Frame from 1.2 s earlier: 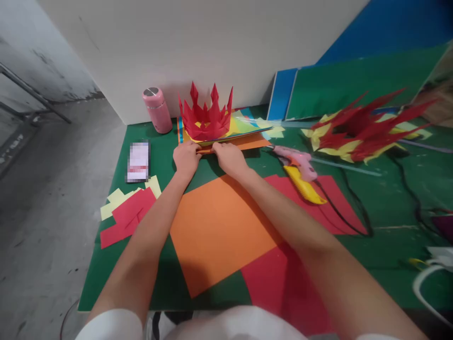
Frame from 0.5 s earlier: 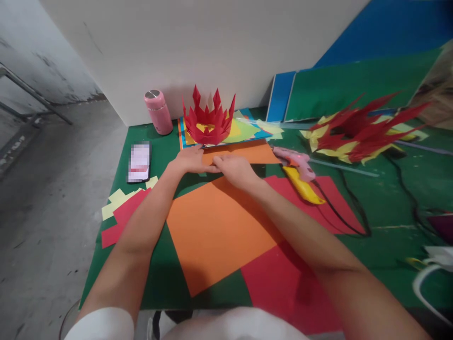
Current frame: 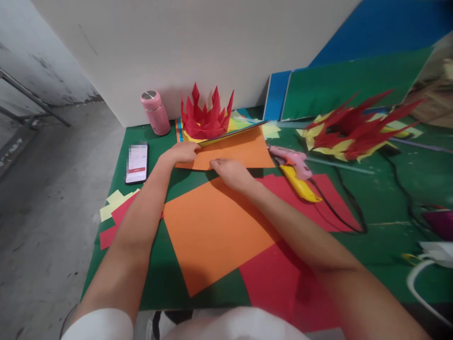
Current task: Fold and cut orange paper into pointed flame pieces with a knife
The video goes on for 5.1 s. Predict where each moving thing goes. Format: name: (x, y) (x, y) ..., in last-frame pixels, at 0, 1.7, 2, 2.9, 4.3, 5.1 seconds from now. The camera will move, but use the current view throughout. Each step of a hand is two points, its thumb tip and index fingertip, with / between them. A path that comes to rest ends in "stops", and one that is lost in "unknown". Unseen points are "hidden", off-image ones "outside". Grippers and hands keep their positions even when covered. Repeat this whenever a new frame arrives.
orange paper sheet: (232, 153) (220, 218) (223, 220) (234, 207) (228, 200) (225, 210)
stack of colored paper: (224, 136) (219, 146) stops
left hand: (193, 155)/(201, 150) (216, 192)/(214, 164) (216, 214)/(212, 175) (210, 195)/(203, 168) (202, 186)/(189, 173) (201, 184)/(187, 167)
right hand: (221, 169)/(213, 169) (232, 233)/(229, 216) (240, 210)/(237, 183) (267, 177)/(266, 170) (251, 184)/(242, 176) (234, 198)/(228, 178)

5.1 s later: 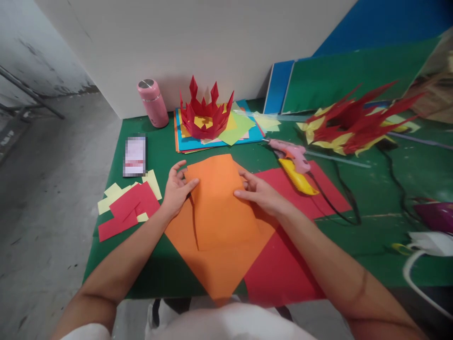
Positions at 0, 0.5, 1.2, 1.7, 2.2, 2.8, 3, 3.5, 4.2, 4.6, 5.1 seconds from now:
orange paper sheet: (223, 203) (221, 193) (223, 200) (224, 199) (224, 199) (224, 199) (224, 198) (223, 198) (219, 195) (219, 196) (221, 198)
pink glue gun: (292, 152) (292, 152) (292, 152) (292, 152) (292, 152) (292, 152) (292, 152) (292, 152) (291, 151) (293, 148) (297, 144)
left hand: (200, 176)/(186, 161) (199, 177)/(196, 172) (200, 178)/(190, 174) (198, 178)/(195, 176) (198, 177)/(196, 174) (196, 177)/(196, 173) (196, 177)/(196, 173) (195, 176)/(196, 172) (194, 176)/(194, 171) (194, 176)/(194, 172) (196, 178)/(198, 175)
right hand: (233, 190)/(227, 171) (236, 183)/(237, 163) (233, 181)/(231, 179) (234, 180)/(232, 178) (233, 182)/(233, 179) (232, 182)/(233, 182) (232, 183)/(233, 181) (231, 183)/(232, 183) (289, 166)/(303, 164) (295, 160)/(302, 162) (263, 165)/(257, 162)

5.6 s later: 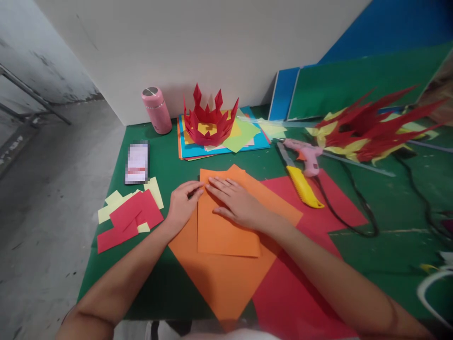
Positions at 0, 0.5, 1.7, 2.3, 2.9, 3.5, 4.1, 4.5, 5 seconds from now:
orange paper sheet: (226, 217) (225, 213) (225, 214) (225, 213) (226, 213) (226, 213) (225, 214) (225, 213) (224, 208)
left hand: (200, 188)/(206, 184) (198, 186)/(202, 183) (196, 190)/(203, 184) (207, 195)/(206, 187) (211, 197)/(204, 183) (212, 200)/(204, 185) (211, 201)/(206, 194) stops
right hand: (212, 207)/(204, 185) (210, 206)/(201, 184) (210, 206)/(202, 185) (210, 206)/(201, 185) (210, 205)/(202, 185) (210, 207)/(203, 186) (210, 205)/(202, 185) (216, 195)/(207, 182) (238, 168)/(246, 172)

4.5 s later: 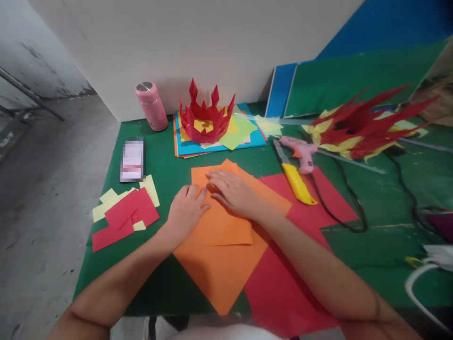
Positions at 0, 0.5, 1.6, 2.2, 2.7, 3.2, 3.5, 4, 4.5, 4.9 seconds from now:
orange paper sheet: (221, 210) (220, 205) (210, 197) (208, 198) (207, 195) (206, 195) (206, 197) (205, 197) (201, 197) (201, 198)
large orange paper sheet: (227, 253) (227, 253) (210, 247) (211, 242) (210, 240) (210, 240) (210, 240) (214, 236) (213, 233) (212, 231)
yellow utility knife: (294, 178) (294, 178) (294, 178) (294, 178) (294, 178) (294, 178) (294, 178) (290, 170) (280, 178) (282, 215)
left hand: (209, 202)/(204, 191) (206, 201)/(202, 190) (207, 200)/(206, 195) (216, 213)/(207, 188) (214, 212)/(225, 203) (225, 226)/(230, 208) (225, 225)/(222, 208) (226, 235)/(222, 201) (220, 215)/(210, 187) (212, 200)/(205, 180)
right hand: (212, 192)/(204, 179) (234, 165)/(242, 169) (225, 198)/(239, 200) (227, 227)/(245, 214) (219, 165)/(229, 169) (221, 174)/(232, 177) (232, 208)/(246, 203) (282, 174)/(291, 168) (281, 188)/(278, 174) (283, 221)/(275, 211)

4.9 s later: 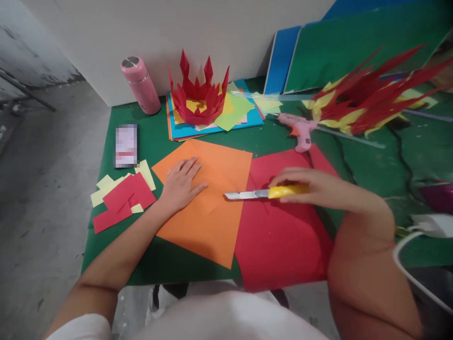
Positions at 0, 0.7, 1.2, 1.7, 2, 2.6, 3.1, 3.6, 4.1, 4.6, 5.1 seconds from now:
yellow utility knife: (275, 193) (280, 191) (261, 193) (249, 201) (248, 203) (254, 200) (259, 198) (248, 186) (241, 177) stops
left hand: (208, 182)/(201, 164) (203, 176)/(198, 162) (209, 183)/(202, 164) (220, 180)/(203, 166) (218, 180)/(206, 163) unknown
right hand: (275, 198)/(269, 190) (280, 197)/(274, 188) (258, 198)/(247, 185) (243, 204)/(237, 195) (245, 205)/(236, 194) (253, 204)/(245, 194) (261, 203)/(251, 193) (252, 192)/(242, 184) (243, 181)/(234, 177) (243, 180)/(234, 176) (241, 184)/(232, 178)

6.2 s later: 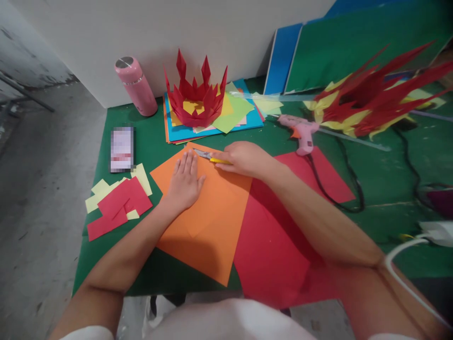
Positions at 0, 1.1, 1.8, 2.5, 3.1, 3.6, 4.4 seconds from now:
orange paper sheet: (196, 187) (197, 186) (196, 187) (200, 172) (212, 168) (210, 159) (218, 166)
yellow utility knife: (214, 160) (254, 155) (254, 155) (254, 155) (254, 155) (254, 155) hidden
left hand: (203, 175)/(197, 155) (205, 174)/(183, 145) (184, 161)/(177, 141) (180, 152)/(177, 144) (180, 152)/(163, 134) (177, 151)/(173, 146) (190, 159)/(195, 159)
right hand: (217, 164)/(212, 158) (227, 174)/(222, 160) (214, 187)/(205, 182) (227, 168)/(220, 166) (245, 152)/(237, 153) (247, 165)/(241, 168) (233, 152)/(241, 156)

